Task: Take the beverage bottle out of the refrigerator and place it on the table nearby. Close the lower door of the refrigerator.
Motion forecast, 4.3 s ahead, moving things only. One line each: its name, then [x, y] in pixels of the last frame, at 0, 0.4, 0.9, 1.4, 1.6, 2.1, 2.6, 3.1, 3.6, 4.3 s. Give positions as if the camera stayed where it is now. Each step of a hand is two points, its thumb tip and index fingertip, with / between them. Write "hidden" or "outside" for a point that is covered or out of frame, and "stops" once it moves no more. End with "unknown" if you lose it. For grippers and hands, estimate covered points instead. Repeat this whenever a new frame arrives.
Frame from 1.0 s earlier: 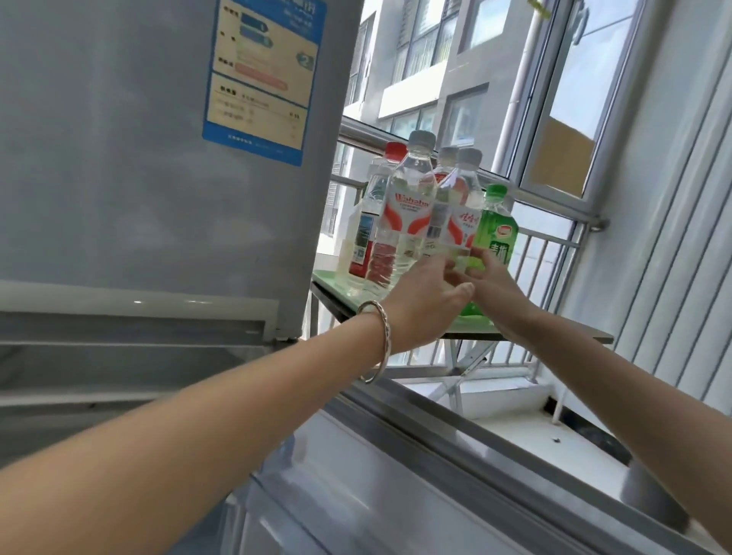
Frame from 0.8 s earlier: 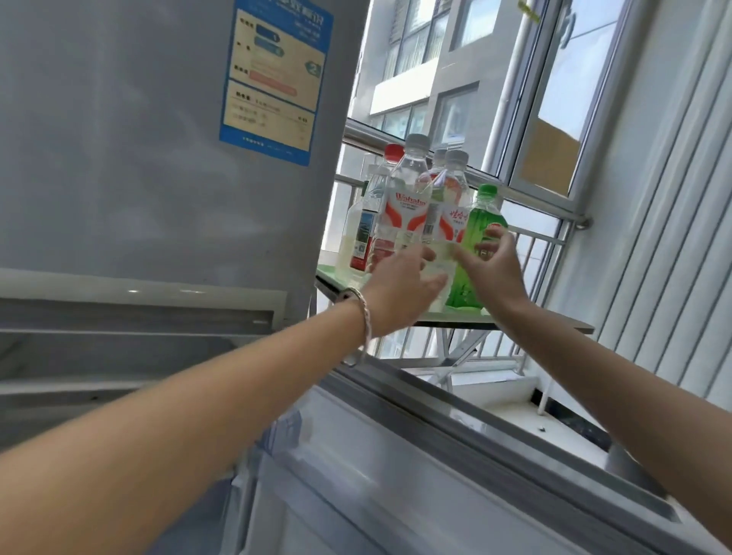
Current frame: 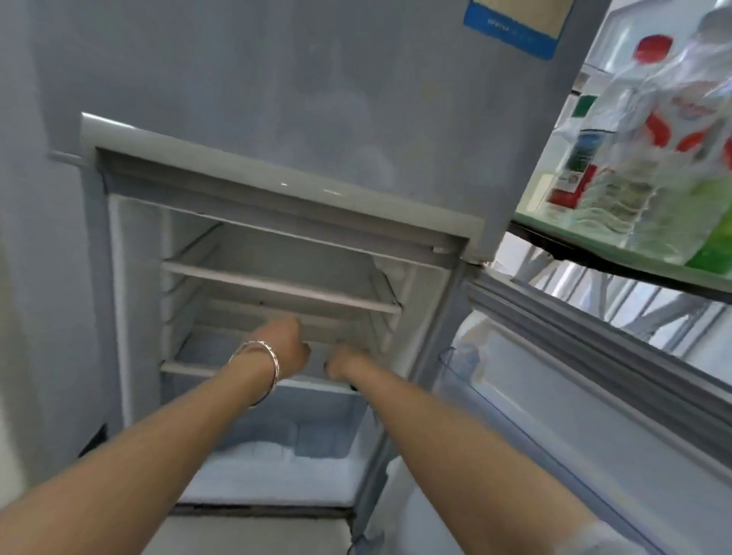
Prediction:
clear water bottle with dark green cap: hidden hidden [337, 357] [635, 87] outside outside outside stops
gray lower refrigerator door: [560, 446] [560, 446] [560, 446] [560, 446] [560, 446] [560, 446] [560, 446] [576, 530] [478, 515] [273, 412]
left hand: [301, 347]/[295, 341] [296, 367]/[290, 362] [354, 372]/[341, 321] outside/[640, 37] outside outside outside [644, 362]/[625, 330] [601, 387]/[539, 314] [215, 290]/[225, 217]
right hand: [328, 369]/[336, 365] [338, 382]/[345, 379] [334, 311]/[350, 288] [564, 224]/[578, 150] outside outside outside [720, 390]/[672, 358] [645, 402]/[586, 373] [250, 320]/[317, 239]

